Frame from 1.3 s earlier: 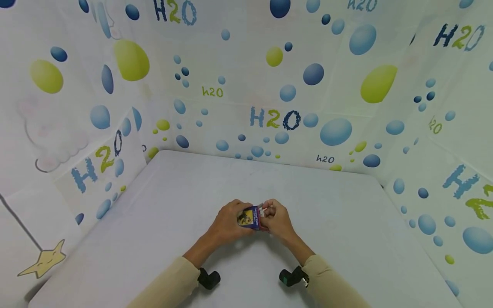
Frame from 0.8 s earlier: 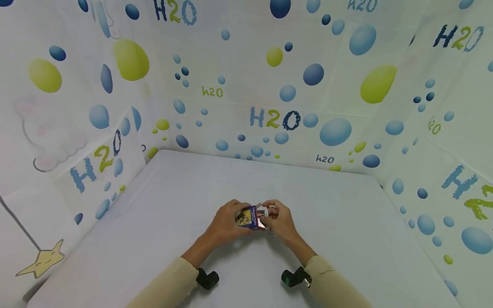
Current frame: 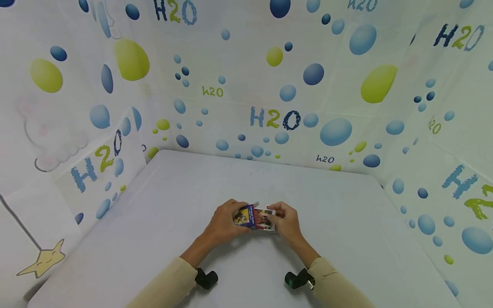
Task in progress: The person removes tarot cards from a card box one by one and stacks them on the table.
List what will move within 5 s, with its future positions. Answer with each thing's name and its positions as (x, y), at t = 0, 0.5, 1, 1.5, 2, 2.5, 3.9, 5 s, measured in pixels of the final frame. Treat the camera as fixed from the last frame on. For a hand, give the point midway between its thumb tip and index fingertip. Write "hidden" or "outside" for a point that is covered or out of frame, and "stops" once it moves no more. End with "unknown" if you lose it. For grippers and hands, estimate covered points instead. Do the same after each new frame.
tarot card with red figure: (263, 219) (264, 220) (264, 218) (263, 220) (264, 220) (268, 217) (276, 215) (275, 219)
right hand: (262, 212) (267, 213) (269, 216) (265, 215) (261, 213) (267, 212) (276, 215) (279, 221)

